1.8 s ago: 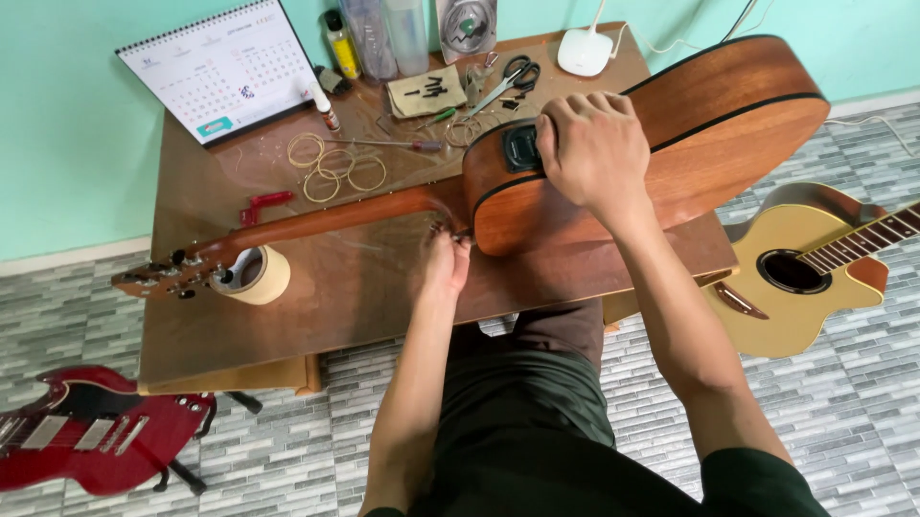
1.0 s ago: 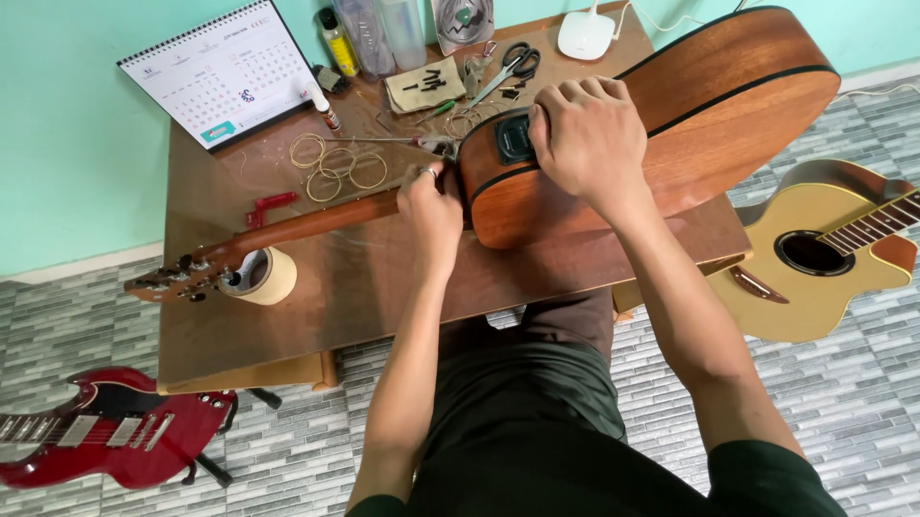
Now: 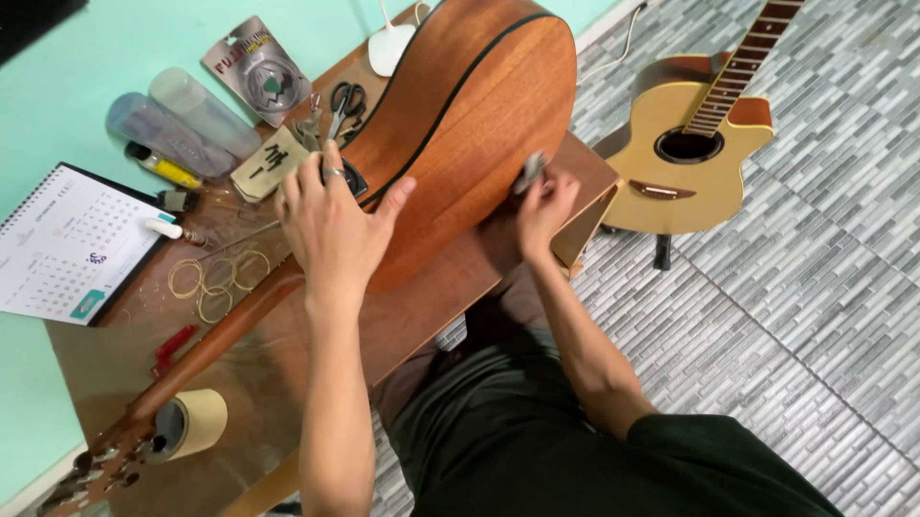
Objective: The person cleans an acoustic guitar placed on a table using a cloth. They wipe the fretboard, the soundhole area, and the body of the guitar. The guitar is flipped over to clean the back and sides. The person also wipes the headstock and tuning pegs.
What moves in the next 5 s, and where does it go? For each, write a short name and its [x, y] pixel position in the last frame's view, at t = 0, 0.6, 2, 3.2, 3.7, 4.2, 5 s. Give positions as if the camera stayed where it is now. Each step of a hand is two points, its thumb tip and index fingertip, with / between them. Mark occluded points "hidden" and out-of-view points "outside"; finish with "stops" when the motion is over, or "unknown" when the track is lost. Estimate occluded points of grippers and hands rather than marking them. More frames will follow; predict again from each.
brown wooden acoustic guitar: [424, 172] [420, 181] [374, 198] [390, 185] [389, 187] [389, 178] [397, 174]
small grey cloth: [529, 174] [576, 74] [420, 120] [463, 218] [455, 185] [349, 255] [445, 201]
left hand: [415, 180]/[330, 145] [384, 171]/[341, 150] [275, 162]/[331, 134] [347, 171]/[332, 148] [345, 174]/[347, 165] [338, 170]/[332, 156] [354, 160]/[333, 144]
right hand: [541, 177]/[546, 168] [575, 85]/[582, 71] [432, 161]/[430, 151] [465, 233]/[459, 226] [476, 191]/[466, 195] [362, 252]/[363, 237] [445, 190]/[460, 180]

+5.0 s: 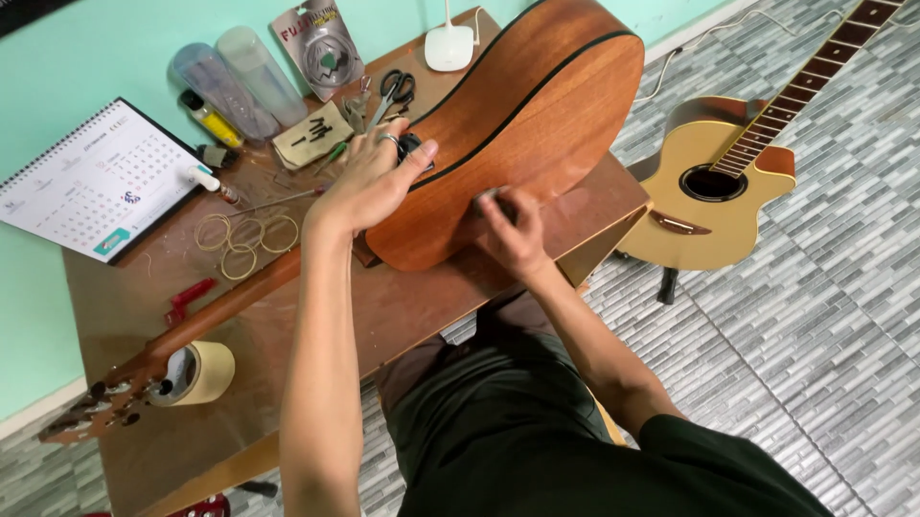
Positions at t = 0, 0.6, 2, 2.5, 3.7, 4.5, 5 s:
small grey cloth: [492, 203] [618, 84] [529, 98] [588, 180] [477, 259] [491, 189] [393, 248]
left hand: [438, 145]/[409, 129] [443, 158]/[408, 131] [423, 141]/[413, 128] [438, 202]/[407, 131] [433, 153]/[409, 139] [414, 135]/[407, 136] [416, 135]/[411, 135]
right hand: [493, 192]/[510, 185] [605, 99]/[607, 95] [531, 116]/[518, 108] [586, 185]/[591, 179] [468, 252]/[466, 239] [484, 188]/[490, 192] [380, 280]/[363, 265]

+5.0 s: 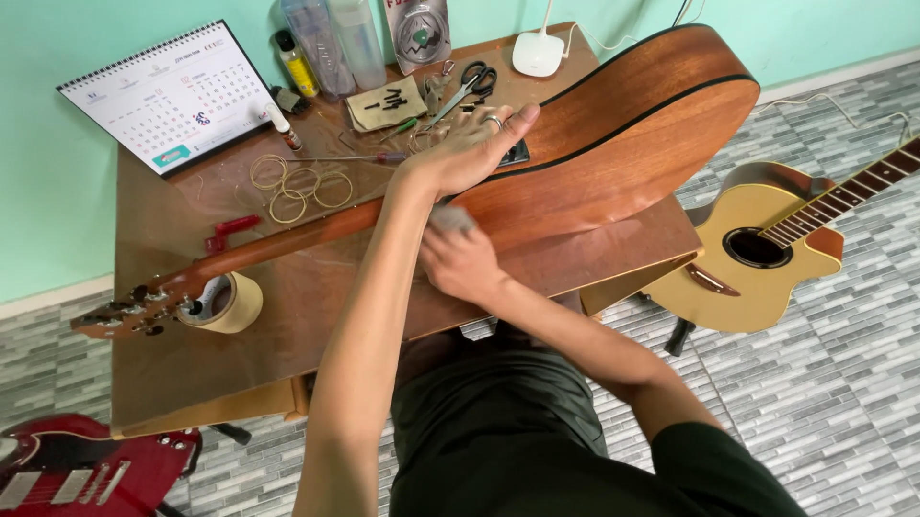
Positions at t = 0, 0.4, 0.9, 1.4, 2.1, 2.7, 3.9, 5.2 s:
small grey cloth: [450, 221] [443, 211] [435, 214] [508, 156] [690, 23] [553, 124] [525, 246] [451, 252]
left hand: [537, 109]/[507, 113] [536, 109]/[508, 114] [537, 115]/[506, 115] [532, 108]/[514, 119] [530, 115]/[514, 114] [544, 138]/[509, 112] [527, 161]/[503, 111] [528, 159]/[502, 111]
right hand: [430, 249]/[418, 231] [440, 221]/[432, 213] [449, 224]/[444, 205] [481, 195]/[481, 181] [689, 50]/[682, 28] [567, 157]/[563, 134] [540, 234]/[540, 226] [456, 254]/[453, 260]

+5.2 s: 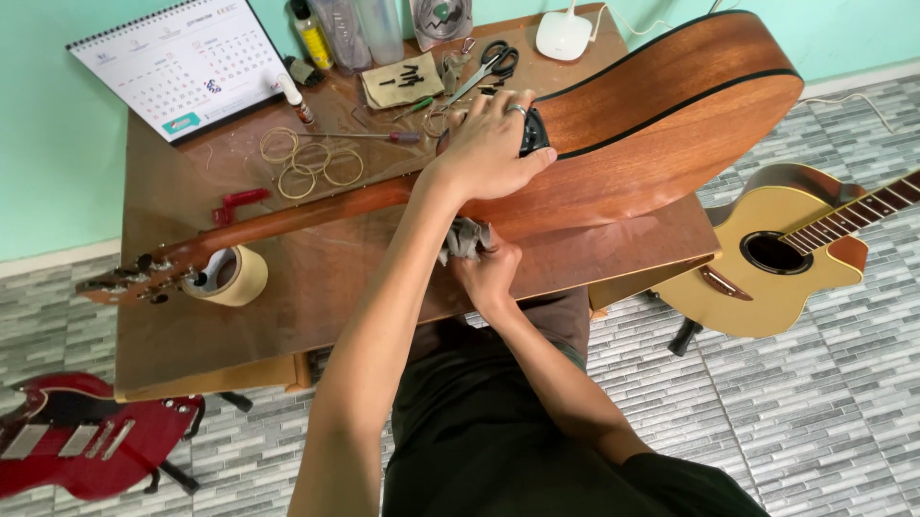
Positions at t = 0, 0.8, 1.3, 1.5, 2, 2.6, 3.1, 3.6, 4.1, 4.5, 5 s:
small grey cloth: [466, 238] [462, 239] [468, 252] [480, 270] [413, 290] [445, 223] [432, 215] [443, 221] [438, 228] [443, 229] [452, 226]
left hand: [556, 146]/[531, 93] [554, 150]/[530, 97] [554, 152]/[533, 96] [560, 145]/[535, 64] [398, 285]/[391, 277] [447, 229]/[444, 217] [412, 226]/[410, 216] [449, 230]/[444, 209] [434, 229]/[428, 208] [443, 228]/[441, 219] [442, 233]/[444, 210]
right hand: [471, 241]/[468, 247] [468, 235]/[469, 252] [479, 258]/[477, 264] [487, 268]/[488, 276] [483, 262]/[476, 255] [496, 86]/[528, 106] [501, 87]/[545, 118] [499, 85]/[541, 115] stops

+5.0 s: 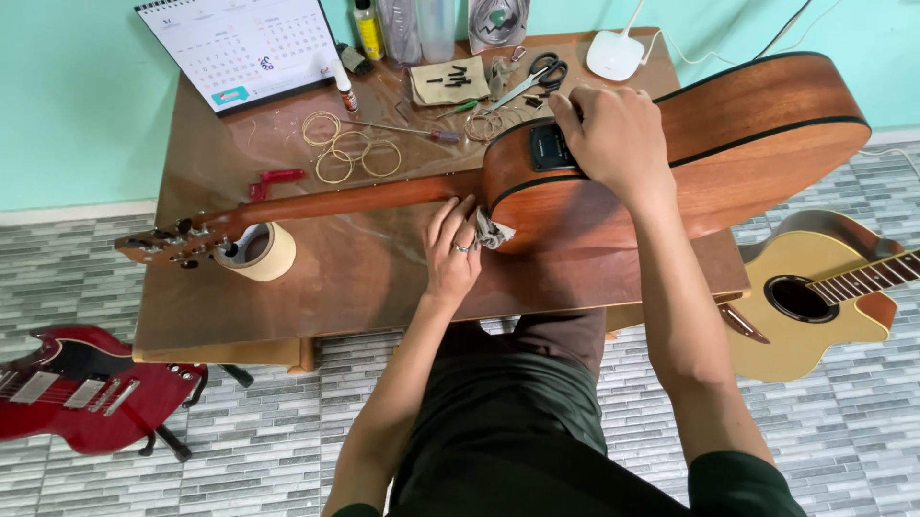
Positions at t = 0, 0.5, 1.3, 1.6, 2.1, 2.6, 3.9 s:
brown wooden acoustic guitar: [615, 175] [616, 175] [625, 171] [625, 171] [640, 169] [611, 177] [630, 233]
small grey cloth: [492, 230] [487, 246] [453, 209] [575, 257] [611, 115] [413, 306] [308, 245]
left hand: [477, 236]/[481, 214] [464, 247]/[463, 217] [446, 213]/[435, 192] [557, 270]/[571, 222] [537, 187]/[515, 136] [411, 302]/[399, 291] [409, 203]/[411, 217]
right hand: [553, 98]/[586, 128] [554, 95]/[586, 128] [583, 72]/[591, 77] [570, 255]/[576, 237] [625, 130]/[629, 121] [528, 283]/[535, 267] [647, 278]/[655, 175]

